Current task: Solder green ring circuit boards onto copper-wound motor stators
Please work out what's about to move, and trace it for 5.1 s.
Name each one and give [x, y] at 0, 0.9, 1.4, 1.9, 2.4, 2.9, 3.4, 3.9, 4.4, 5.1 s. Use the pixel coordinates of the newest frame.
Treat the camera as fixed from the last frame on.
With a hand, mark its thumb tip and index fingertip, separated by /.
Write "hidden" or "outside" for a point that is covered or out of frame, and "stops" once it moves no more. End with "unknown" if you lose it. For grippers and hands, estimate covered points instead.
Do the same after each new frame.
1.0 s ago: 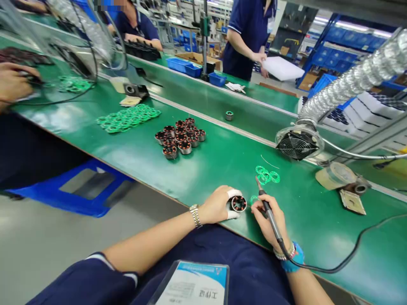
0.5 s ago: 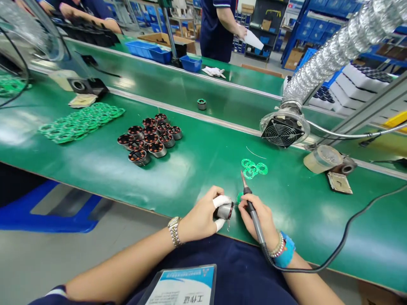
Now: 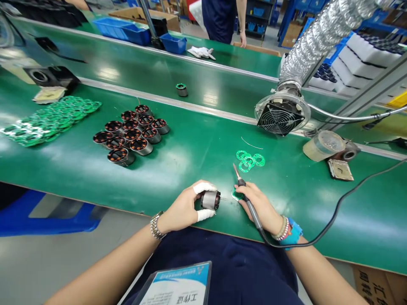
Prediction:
soldering iron: [250, 206] [270, 208] [269, 210] [268, 210] [271, 206] [260, 209] [273, 210] [276, 206] [271, 209] [246, 207]
copper-wound motor stator: [211, 200] [217, 200] [217, 198] [217, 199] [217, 199] [218, 197] [227, 203] [226, 203] [227, 203] [219, 206]
green ring circuit board: [237, 195] [235, 196] [235, 196] [235, 196] [235, 196] [242, 198] [251, 201] [250, 201] [247, 202] [228, 199]
left hand: [214, 212]/[217, 193] [217, 209]/[225, 192] [218, 209]/[225, 191] [218, 209]/[225, 192] [219, 209]/[225, 192] [222, 212]/[225, 189] [232, 221]/[235, 193] [230, 214]/[228, 191] [231, 213]/[231, 195] [229, 213]/[225, 193]
right hand: [242, 200]/[234, 193] [254, 203]/[250, 203] [253, 206]/[249, 204] [253, 206]/[249, 205] [257, 202]/[254, 195] [251, 204]/[245, 200] [254, 201]/[257, 190] [254, 201]/[262, 188] [251, 214]/[256, 195] [227, 209]/[226, 189]

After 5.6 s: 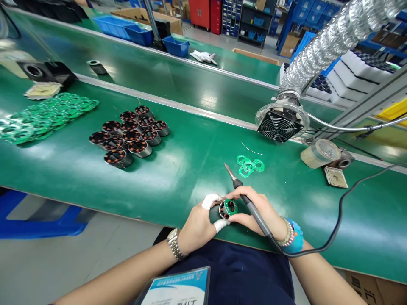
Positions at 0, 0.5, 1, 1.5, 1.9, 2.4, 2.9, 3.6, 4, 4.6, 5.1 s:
soldering iron: [252, 209] [247, 211] [259, 208] [257, 207] [257, 213] [249, 218] [246, 221] [250, 223] [274, 237] [275, 236] [266, 226]
copper-wound motor stator: [219, 212] [219, 213] [223, 212] [223, 212] [222, 215] [228, 213] stops
left hand: [226, 219]/[222, 201] [227, 222]/[225, 203] [226, 220]/[225, 205] [226, 221]/[226, 202] [229, 222]/[227, 205] [218, 215]/[220, 214] [227, 214]/[221, 212] [225, 211]/[221, 211] [224, 208]/[220, 210] stops
right hand: [229, 219]/[230, 196] [227, 223]/[225, 202] [241, 209]/[238, 195] [238, 204]/[238, 192] [238, 207]/[236, 194] [231, 219]/[230, 204] [232, 213]/[226, 208] [235, 212]/[229, 208] [255, 228]/[246, 223] [251, 226]/[243, 222] [248, 220]/[242, 213]

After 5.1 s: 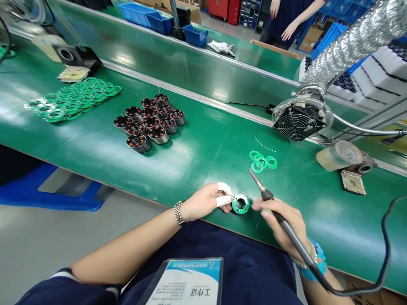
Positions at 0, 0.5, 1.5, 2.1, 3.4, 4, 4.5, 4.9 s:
soldering iron: [281, 222] [264, 218] [281, 229] [293, 239] [265, 222] [261, 226] [286, 244] [295, 253]
left hand: [237, 200]/[232, 201] [231, 209]/[232, 207] [238, 210]/[233, 213] [237, 209]/[233, 211] [239, 219]/[241, 217] [243, 208]/[238, 209] [239, 209]/[236, 211] [238, 209]/[236, 212]
right hand: [262, 215]/[257, 206] [244, 215]/[247, 199] [262, 215]/[258, 211] [266, 225]/[259, 222] [248, 214]/[251, 201] [247, 215]/[242, 210] [266, 231]/[263, 222] [270, 238]/[262, 231]

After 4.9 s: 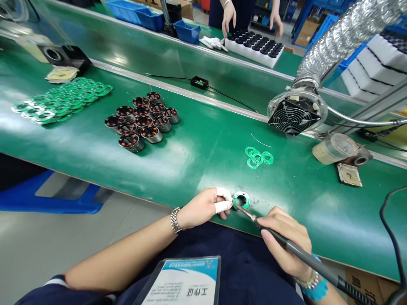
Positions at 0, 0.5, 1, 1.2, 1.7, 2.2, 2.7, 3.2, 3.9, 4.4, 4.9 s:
soldering iron: [289, 246] [289, 248] [261, 215] [260, 210] [259, 208] [257, 206] [256, 206] [254, 206] [260, 205] stops
copper-wound motor stator: [240, 202] [240, 202] [240, 202] [240, 195] [239, 193] [239, 193] [239, 194] [239, 193] [236, 198] stops
green ring circuit board: [241, 200] [240, 201] [241, 200] [240, 194] [239, 192] [240, 191] [239, 193] [239, 192] [237, 196] stops
left hand: [234, 205]/[232, 208] [234, 206]/[231, 209] [234, 206]/[233, 207] [233, 200]/[231, 200] [231, 196]/[230, 202] [230, 196]/[228, 202] [229, 195]/[230, 196] [225, 203]/[234, 196] [222, 198]/[227, 195] [230, 192]/[225, 198] [234, 194]/[228, 192]
right hand: [265, 232]/[256, 225] [266, 233]/[257, 227] [241, 212]/[246, 197] [240, 204]/[244, 191] [239, 200]/[242, 187] [240, 200]/[242, 188] [240, 200]/[242, 189] [240, 200]/[241, 190] [238, 205]/[240, 188] stops

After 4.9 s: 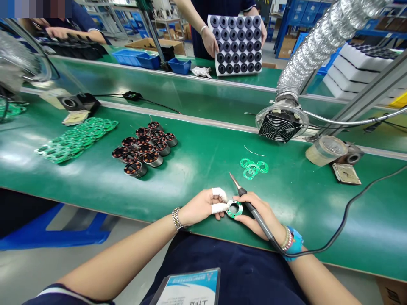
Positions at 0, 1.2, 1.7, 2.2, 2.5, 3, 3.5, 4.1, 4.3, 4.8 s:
soldering iron: [256, 214] [252, 223] [252, 224] [251, 224] [250, 225] [295, 198] [303, 182] [272, 177] [276, 184] [267, 208]
copper-wound motor stator: [234, 209] [233, 212] [233, 213] [233, 212] [232, 212] [233, 211] [226, 127] [213, 109] stops
green ring circuit board: [234, 208] [234, 211] [233, 211] [233, 211] [233, 210] [234, 209] [227, 123] [212, 106] stops
green ring circuit board: [263, 167] [263, 167] [263, 167] [263, 167] [263, 167] [263, 167] [263, 167] [263, 167] [265, 174] [253, 199]
small bunch of green ring boards: [249, 169] [249, 169] [249, 169] [249, 169] [249, 169] [249, 169] [249, 169] [249, 169] [249, 173] [238, 167]
left hand: [232, 207]/[226, 205] [224, 208]/[226, 208] [227, 205]/[225, 211] [231, 206]/[225, 207] [222, 214]/[228, 210] [233, 226]/[237, 201] [231, 133]/[226, 125] [243, 143]/[242, 128] [249, 184]/[255, 170] [205, 182]/[204, 164]
right hand: [236, 218]/[236, 202] [237, 220]/[235, 210] [237, 220]/[235, 211] [237, 220]/[235, 210] [235, 219]/[234, 210] [278, 192]/[281, 183] [294, 173]/[294, 170] [264, 173]/[262, 166] [268, 180]/[266, 171] [260, 206]/[254, 199]

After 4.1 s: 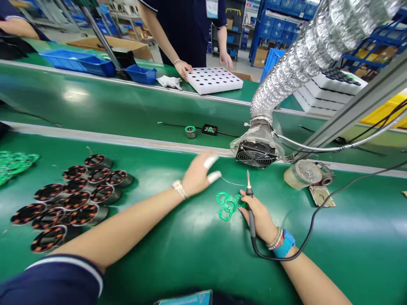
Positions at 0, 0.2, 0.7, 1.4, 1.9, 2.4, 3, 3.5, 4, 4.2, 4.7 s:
soldering iron: [251, 213] [256, 223] [247, 260] [236, 288] [238, 301] [243, 287] [238, 296] [253, 297] [286, 268] [293, 256] [293, 261]
copper-wound motor stator: [88, 215] [88, 215] [88, 215] [166, 265] [201, 282] [206, 275] [197, 286] [193, 270] [183, 244] [183, 241] [183, 241]
green ring circuit board: [241, 202] [244, 210] [232, 249] [223, 275] [220, 272] [221, 267] stops
small bunch of green ring boards: [226, 206] [226, 212] [211, 207] stops
thin solder wire: [231, 182] [231, 182] [231, 182] [231, 182] [231, 182] [231, 182] [231, 182] [231, 182] [231, 182] [231, 182] [236, 191]
left hand: [218, 173]/[216, 155] [226, 225]/[233, 205] [169, 238]/[167, 213] [169, 274]/[170, 267] [212, 297]/[206, 282] outside/[209, 261] [196, 299]/[207, 277] [191, 285]/[203, 265] [188, 271]/[189, 232] [205, 250]/[208, 208] [229, 190]/[230, 190]
right hand: [242, 209]/[239, 200] [248, 217]/[244, 208] [240, 256]/[232, 251] [227, 285]/[217, 281] [223, 287]/[218, 288] [227, 279]/[226, 270] [223, 285]/[220, 276] [234, 283]/[228, 279] [271, 259]/[269, 244] [279, 247]/[280, 232] [277, 245]/[277, 230]

